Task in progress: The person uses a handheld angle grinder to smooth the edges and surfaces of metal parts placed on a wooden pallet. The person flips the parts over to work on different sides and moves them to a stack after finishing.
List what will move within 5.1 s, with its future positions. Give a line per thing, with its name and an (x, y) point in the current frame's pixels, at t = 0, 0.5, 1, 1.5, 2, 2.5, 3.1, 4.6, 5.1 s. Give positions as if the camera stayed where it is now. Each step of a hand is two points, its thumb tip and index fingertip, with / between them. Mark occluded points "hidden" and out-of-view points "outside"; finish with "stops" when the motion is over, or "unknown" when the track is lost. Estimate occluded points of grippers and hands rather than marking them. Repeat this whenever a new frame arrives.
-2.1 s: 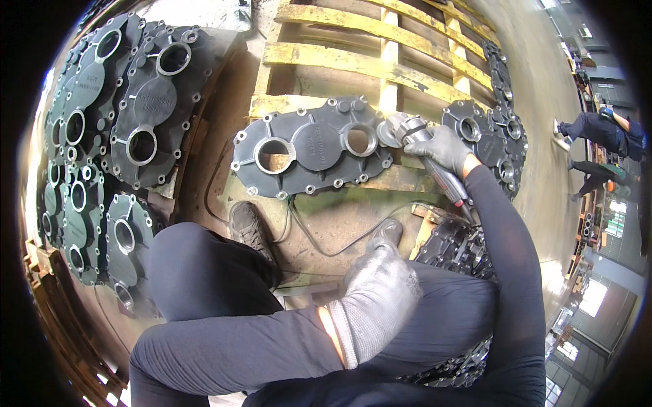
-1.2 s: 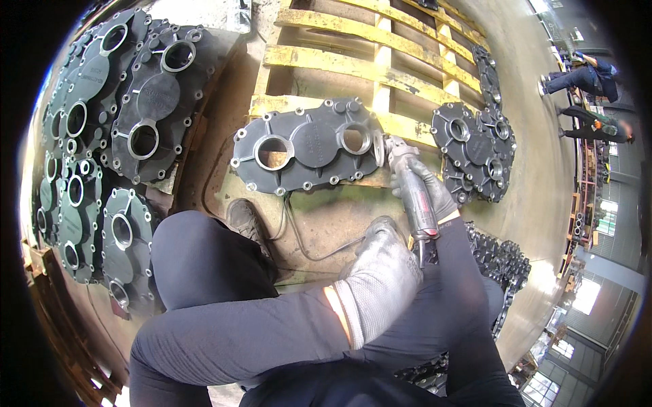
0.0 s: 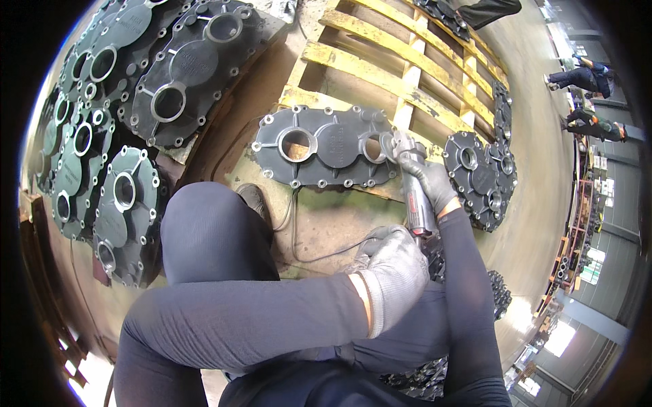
angle grinder: (413, 185) (405, 171) (434, 192) (417, 175) (395, 200) (406, 191) (420, 198) (416, 197) (381, 192)
left hand: (385, 274)/(387, 268) (391, 279)/(386, 271) (389, 274)/(386, 267) (397, 266)/(398, 248) (385, 270)/(382, 256) (391, 266)/(397, 251) (392, 264)/(397, 249) (409, 244)/(385, 207) (400, 248)/(359, 219)
right hand: (403, 162)/(405, 170) (387, 173)/(406, 160) (417, 193)/(434, 180) (397, 154)/(405, 161) (398, 182)/(384, 188) (390, 197)/(408, 185) (412, 207)/(425, 179) (435, 175)/(409, 170) (391, 169)/(368, 168)

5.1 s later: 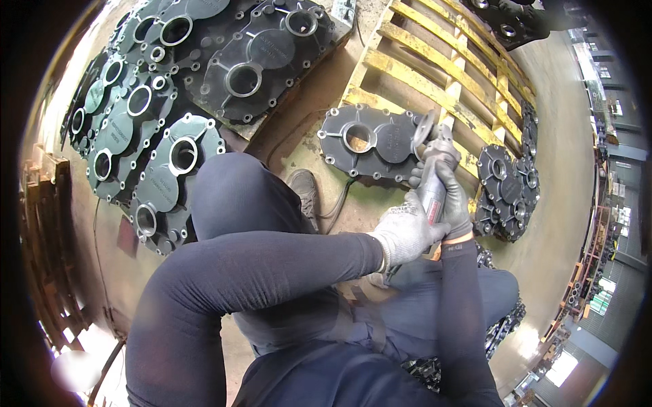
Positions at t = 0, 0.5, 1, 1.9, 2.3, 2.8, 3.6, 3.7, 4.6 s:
angle grinder: (433, 183) (401, 168) (398, 156) (400, 149) (380, 145) (403, 175) (376, 191) (378, 192) (368, 188)
left hand: (448, 231)/(410, 207) (439, 246)/(438, 248) (439, 241)/(437, 242) (440, 245)/(444, 240) (424, 254)/(438, 242) (421, 249)/(418, 246) (413, 250)/(415, 246) (414, 248)/(415, 244) (414, 242)/(413, 240)
right hand: (443, 163)/(421, 163) (391, 140)/(386, 146) (385, 133)/(383, 143) (375, 142)/(390, 134) (371, 155)/(387, 136) (400, 190)/(401, 157) (365, 191)/(374, 193) (366, 190)/(374, 193) (354, 189)/(369, 185)

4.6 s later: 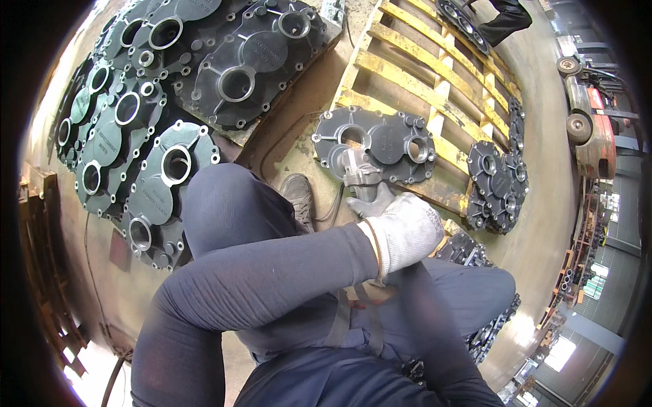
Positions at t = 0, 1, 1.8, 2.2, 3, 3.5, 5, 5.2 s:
angle grinder: (367, 190) (404, 176) (526, 212) (536, 226) (534, 236) (535, 229) stops
dark oval metal gearbox cover: (376, 143) (376, 143) (394, 149) (395, 148) (398, 150) (392, 147) (383, 163) (399, 172)
left hand: (415, 242)/(414, 239) (423, 235)/(413, 229) (412, 209)/(397, 196) (403, 205)/(398, 199) (404, 170)/(400, 164) (389, 178)/(399, 159) (385, 188)/(404, 170) (392, 194)/(418, 172)
right hand: (352, 192)/(364, 186) (397, 172)/(403, 163) (542, 197)/(533, 187) (562, 218)/(553, 206) (561, 226)/(557, 212) (559, 215)/(552, 202) (558, 207)/(547, 196) (562, 207)/(548, 199)

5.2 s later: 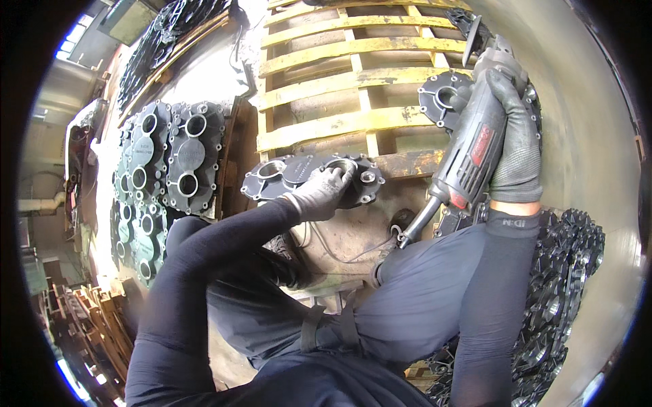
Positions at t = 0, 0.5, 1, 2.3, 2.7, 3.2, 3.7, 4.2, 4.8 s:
angle grinder: (479, 134) (480, 139) (473, 135) (452, 133) (457, 137) (436, 137) (395, 146) (381, 152) (368, 142)
dark oval metal gearbox cover: (311, 180) (336, 156) (332, 144) (329, 138) (321, 149) (321, 146) (323, 153) stops
left hand: (332, 199)/(350, 164) (331, 165)/(364, 145) (352, 134)/(356, 122) (307, 112)/(301, 113) (289, 136)/(284, 138) (320, 200)/(315, 172) (342, 231)/(333, 223) (356, 260)/(359, 254) (349, 246)/(362, 245)
right hand: (496, 72)/(475, 81) (491, 81)/(476, 84) (480, 80)/(468, 89) (453, 80)/(440, 93) (457, 84)/(447, 92) (426, 91)/(428, 101) (373, 138)/(387, 134) (364, 145)/(376, 145) (346, 138)/(365, 132)

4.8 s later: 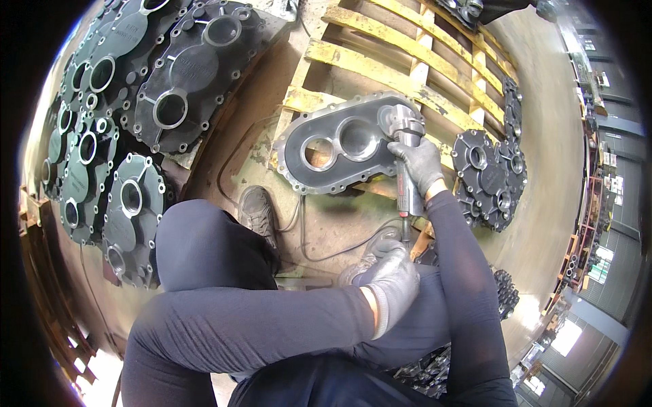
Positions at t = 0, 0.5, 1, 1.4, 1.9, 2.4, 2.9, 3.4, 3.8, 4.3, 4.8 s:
angle grinder: (407, 161) (397, 164) (391, 157) (373, 159) (373, 173) (357, 171) (352, 186) (374, 171) (358, 174) (383, 177) (403, 163)
left hand: (375, 268)/(384, 269) (382, 284)/(384, 271) (378, 270)/(380, 265) (388, 286)/(388, 272) (387, 287)/(388, 270) (389, 285)/(391, 263) (388, 288)/(386, 268) (390, 287)/(389, 266) (389, 285)/(390, 262) (383, 288)/(385, 270) (378, 273)/(383, 264)
right hand: (392, 146)/(405, 147) (382, 158)/(394, 150) (373, 156)/(382, 145) (356, 167)/(374, 144) (357, 181)/(371, 161) (338, 176)/(357, 159) (338, 200)/(353, 174) (366, 188)/(377, 160) (356, 187)/(348, 151) (384, 190)/(371, 156) (400, 178)/(391, 141)

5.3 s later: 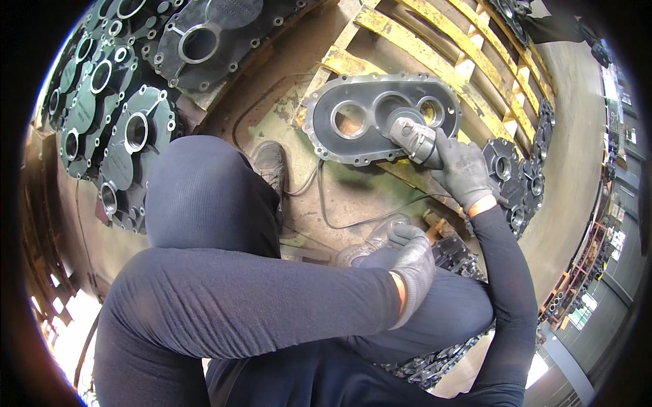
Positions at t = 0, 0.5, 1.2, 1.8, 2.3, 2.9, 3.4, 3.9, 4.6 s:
angle grinder: (440, 155) (432, 158) (472, 159) (457, 160) (464, 164) (484, 162) (460, 158) (452, 167) (500, 191)
left hand: (393, 273)/(395, 258) (395, 273)/(396, 260) (391, 272)/(390, 259) (392, 275)/(391, 262) (393, 273)/(391, 262) (386, 267)/(387, 261) (394, 272)/(391, 264) (401, 269)/(398, 259) (405, 281)/(403, 274)
right hand: (436, 171)/(438, 130) (430, 169)/(425, 131) (464, 172)/(475, 135) (447, 173)/(457, 138) (455, 175)/(465, 142) (472, 165)/(491, 147) (448, 140)/(452, 138) (447, 146)/(447, 151) (498, 174)/(501, 171)

